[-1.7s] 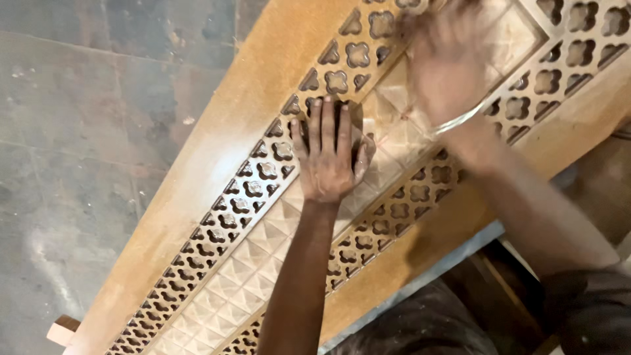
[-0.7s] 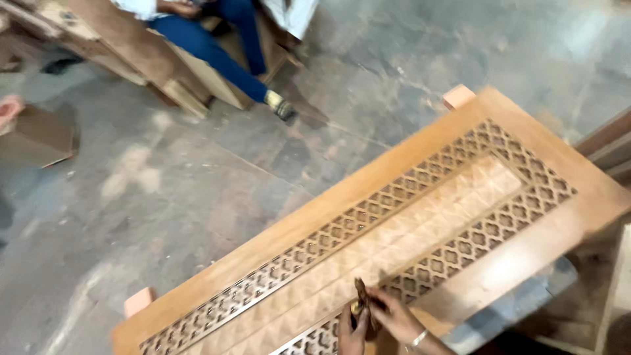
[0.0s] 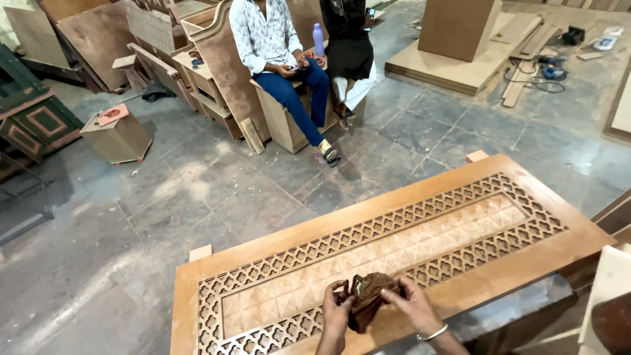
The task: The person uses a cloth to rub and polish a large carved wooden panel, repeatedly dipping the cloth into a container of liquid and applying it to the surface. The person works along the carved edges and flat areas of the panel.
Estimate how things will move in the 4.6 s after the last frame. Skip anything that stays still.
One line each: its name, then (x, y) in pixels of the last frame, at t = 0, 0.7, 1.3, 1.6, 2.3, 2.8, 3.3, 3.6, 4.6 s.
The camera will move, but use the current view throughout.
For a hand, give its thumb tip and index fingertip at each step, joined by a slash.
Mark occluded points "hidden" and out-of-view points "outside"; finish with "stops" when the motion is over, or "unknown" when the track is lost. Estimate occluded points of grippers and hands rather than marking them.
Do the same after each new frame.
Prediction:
brown striped polishing cloth: (368, 298) (382, 263) (369, 236) (370, 229) (381, 224) (359, 218) (352, 222) (346, 230) (324, 232)
left hand: (352, 294)/(344, 281) (376, 268)/(372, 256) (354, 216)/(352, 216) (346, 219)/(346, 213) (337, 217)/(338, 210) (321, 209)/(322, 200) (306, 208)/(304, 192) (279, 208)/(279, 196) (299, 225)/(329, 237)
right hand: (384, 293)/(387, 288) (398, 249)/(399, 248) (380, 252)/(377, 254) (391, 224)/(381, 223) (398, 222)/(391, 203) (398, 207)/(387, 203) (383, 224)/(373, 205) (395, 201)/(389, 203) (323, 228)/(313, 174)

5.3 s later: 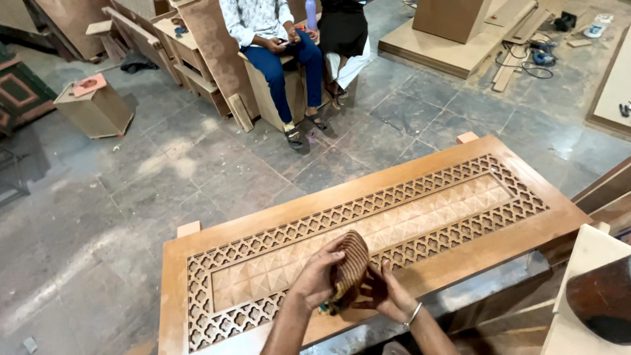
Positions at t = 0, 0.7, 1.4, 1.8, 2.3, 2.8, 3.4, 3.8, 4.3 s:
brown striped polishing cloth: (349, 268) (343, 270) (389, 272) (362, 271) (373, 282) (361, 284) (367, 271) (370, 290) (373, 283)
left hand: (342, 253)/(349, 237) (319, 265)/(328, 257) (335, 269)/(342, 267) (348, 265)/(349, 260) (356, 269)/(353, 259) (341, 264)/(328, 251) (349, 271)/(348, 261) (355, 278)/(348, 261) (360, 282)/(361, 277)
right hand: (383, 261)/(358, 261) (352, 266)/(350, 242) (397, 257)/(390, 259) (391, 267)/(392, 251) (377, 266)/(372, 248) (373, 277)/(375, 263) (383, 264)/(369, 258) (377, 276)/(365, 265) (384, 262)/(374, 258)

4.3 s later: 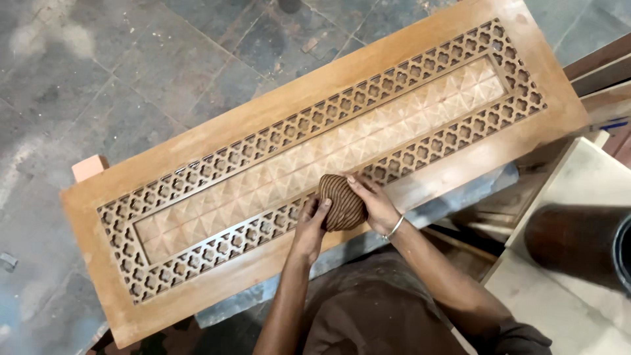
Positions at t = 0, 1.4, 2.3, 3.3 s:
brown striped polishing cloth: (341, 201) (453, 82) (437, 83) (447, 84)
left hand: (327, 201)/(328, 195) (382, 124)/(381, 103) (379, 134)/(378, 113) (377, 134)/(376, 112)
right hand: (354, 180)/(343, 174) (444, 92)/(454, 80) (427, 94)/(430, 81) (450, 94)/(447, 82)

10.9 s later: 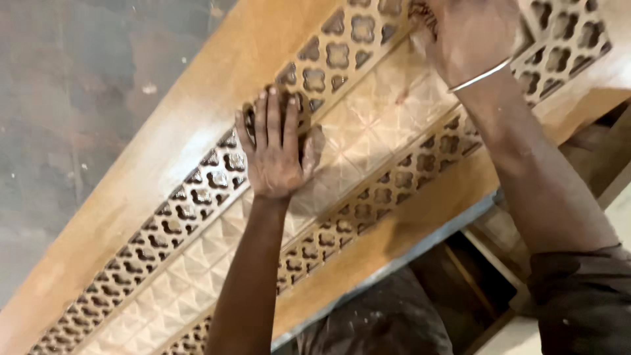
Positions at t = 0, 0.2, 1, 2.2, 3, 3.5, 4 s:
brown striped polishing cloth: (426, 17) (402, 25) (314, 53) (341, 37) (336, 83) (331, 84) (335, 117)

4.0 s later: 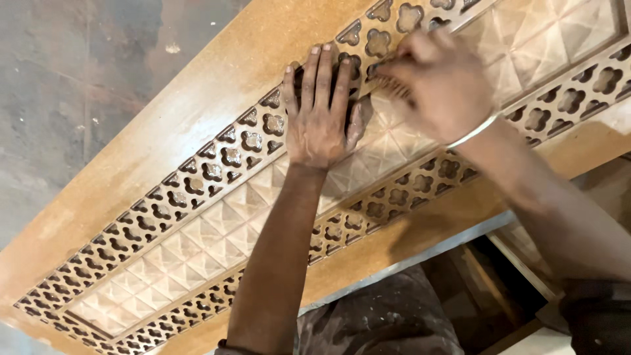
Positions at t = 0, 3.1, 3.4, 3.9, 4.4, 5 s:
brown striped polishing cloth: (396, 81) outside (382, 65) (284, 139) (367, 71) (380, 59)
left hand: (355, 103)/(344, 59) (361, 87)/(351, 50) (354, 147)/(361, 113) (217, 183)/(191, 164) (303, 141)/(275, 109) (307, 134)/(281, 103)
right hand: (389, 97)/(384, 66) (497, 20)/outside (400, 83)/(377, 63) (278, 154)/(262, 150) (381, 94)/(359, 59) (393, 71)/(373, 48)

